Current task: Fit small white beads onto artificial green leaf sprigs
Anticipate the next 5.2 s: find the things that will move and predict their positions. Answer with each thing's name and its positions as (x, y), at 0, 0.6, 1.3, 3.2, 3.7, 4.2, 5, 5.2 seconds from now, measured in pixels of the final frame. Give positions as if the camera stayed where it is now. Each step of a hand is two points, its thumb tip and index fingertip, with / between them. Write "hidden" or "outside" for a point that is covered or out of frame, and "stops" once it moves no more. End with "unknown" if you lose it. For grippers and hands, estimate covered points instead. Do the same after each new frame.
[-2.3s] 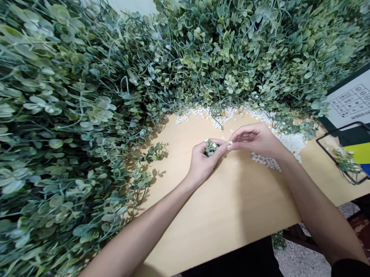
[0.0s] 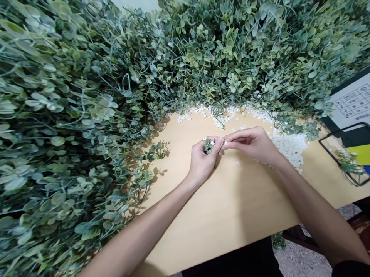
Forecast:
green leaf sprig with white beads: (208, 145) (207, 146) (206, 145) (289, 196) hidden hidden hidden hidden
green leaf sprig: (142, 175) (142, 175) (142, 175) (142, 175) (142, 175) (173, 144) (219, 137) (222, 142)
left hand: (223, 140)/(222, 145) (222, 139)/(222, 147) (221, 139)/(220, 148) (216, 136)/(214, 130) unknown
right hand: (226, 149)/(224, 145) (225, 146)/(222, 143) (223, 146)/(219, 145) (299, 172)/(289, 164) unknown

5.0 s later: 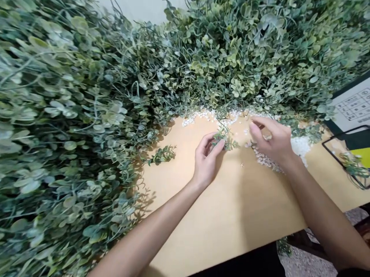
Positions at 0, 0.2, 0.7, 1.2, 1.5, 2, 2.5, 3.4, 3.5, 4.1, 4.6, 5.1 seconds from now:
green leaf sprig: (223, 141) (225, 145) (228, 146) (228, 145) (231, 145) (235, 144) (232, 143) (220, 148) (218, 149) (217, 146) (228, 147) (232, 148)
left hand: (224, 142)/(221, 137) (226, 145)/(221, 139) (230, 147)/(220, 143) (232, 150)/(220, 150) (228, 148)/(224, 142) (233, 153)/(227, 143) (237, 154)/(225, 142) (234, 151)/(221, 153) (233, 150)/(220, 153) (231, 148)/(216, 150) (243, 161)/(219, 147) (244, 161)/(225, 149)
right hand: (252, 130)/(248, 121) (257, 127)/(253, 120) (252, 145)/(244, 143) (270, 131)/(263, 129) (267, 134)/(260, 133) (264, 128)/(258, 127) (263, 123)/(261, 125) (269, 122)/(271, 124) (265, 128)/(268, 128) unknown

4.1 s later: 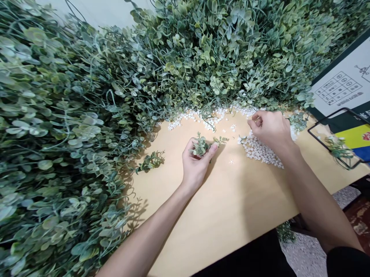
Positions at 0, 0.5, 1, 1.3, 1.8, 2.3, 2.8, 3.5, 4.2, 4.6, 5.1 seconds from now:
green leaf sprig: (205, 145) (217, 146) (220, 146) (219, 147) (213, 149) (216, 151) (218, 143) (222, 153) (221, 148) (222, 157) (219, 158)
left hand: (216, 146)/(203, 150) (229, 158)/(205, 146) (230, 157)/(211, 148) (229, 154)/(212, 146) (227, 153)/(210, 146) (231, 159)/(210, 144) (227, 151)/(214, 142) (220, 145)/(220, 142) (220, 146)/(212, 146) (216, 143)/(218, 147) (215, 143)/(216, 151)

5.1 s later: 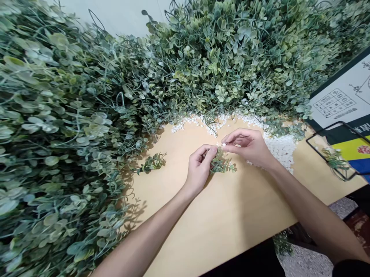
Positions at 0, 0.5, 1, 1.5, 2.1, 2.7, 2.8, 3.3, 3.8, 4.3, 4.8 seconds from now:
green leaf sprig: (220, 162) (221, 164) (221, 166) (222, 166) (222, 165) (221, 166) (221, 166) (221, 166) (220, 163) (215, 151) (218, 154)
left hand: (217, 148)/(218, 155) (220, 150)/(219, 158) (221, 151)/(221, 159) (221, 151)/(221, 158) (222, 151)/(222, 155) (224, 152)/(221, 157) (224, 152)/(221, 157) (223, 152)/(218, 158) (217, 148)/(217, 155) (228, 155)/(216, 149) (223, 151)/(218, 150)
right hand: (224, 152)/(227, 144) (223, 155)/(226, 147) (225, 154)/(227, 149) (225, 156)/(227, 150) (226, 156)/(227, 148) (227, 160)/(230, 150) (226, 161)/(229, 151) (225, 160)/(231, 152) (222, 155)/(226, 145) (256, 125)/(253, 120) (257, 127)/(252, 123)

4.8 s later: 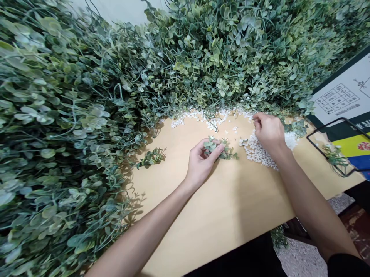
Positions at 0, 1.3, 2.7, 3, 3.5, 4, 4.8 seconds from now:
green leaf sprig: (219, 149) (217, 152) (219, 154) (218, 154) (216, 154) (214, 151) (210, 146)
small white bead: hidden (208, 136) (209, 138) (208, 138) (205, 138) (202, 136) (198, 136)
small white bead: hidden (225, 140) (224, 142) (223, 142) (220, 141) (216, 139) (209, 137)
left hand: (224, 146)/(219, 145) (221, 143)/(220, 146) (221, 145)/(221, 147) (220, 144)/(220, 149) (218, 143)/(218, 147) (215, 141)/(215, 145) (227, 150)/(208, 145)
right hand: (258, 123)/(252, 119) (227, 142)/(228, 133) (227, 146)/(228, 139) (225, 146)/(227, 139) (222, 146)/(226, 141) (228, 131)/(229, 128) (254, 121)/(247, 119)

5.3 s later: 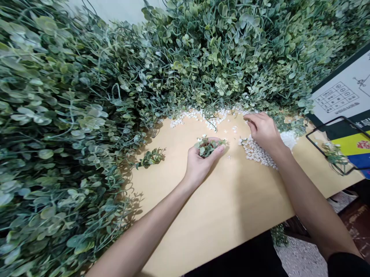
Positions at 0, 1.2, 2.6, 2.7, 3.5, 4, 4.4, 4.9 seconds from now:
small white bead: hidden (225, 138) (224, 141) (224, 141) (225, 142) (225, 142) (225, 143) (225, 146)
right hand: (251, 122)/(242, 120) (227, 139)/(227, 133) (227, 146)/(230, 137) (227, 147)/(230, 138) (227, 148)/(229, 139) (228, 148)/(231, 138) (228, 150)/(230, 140) (227, 155)/(230, 144)

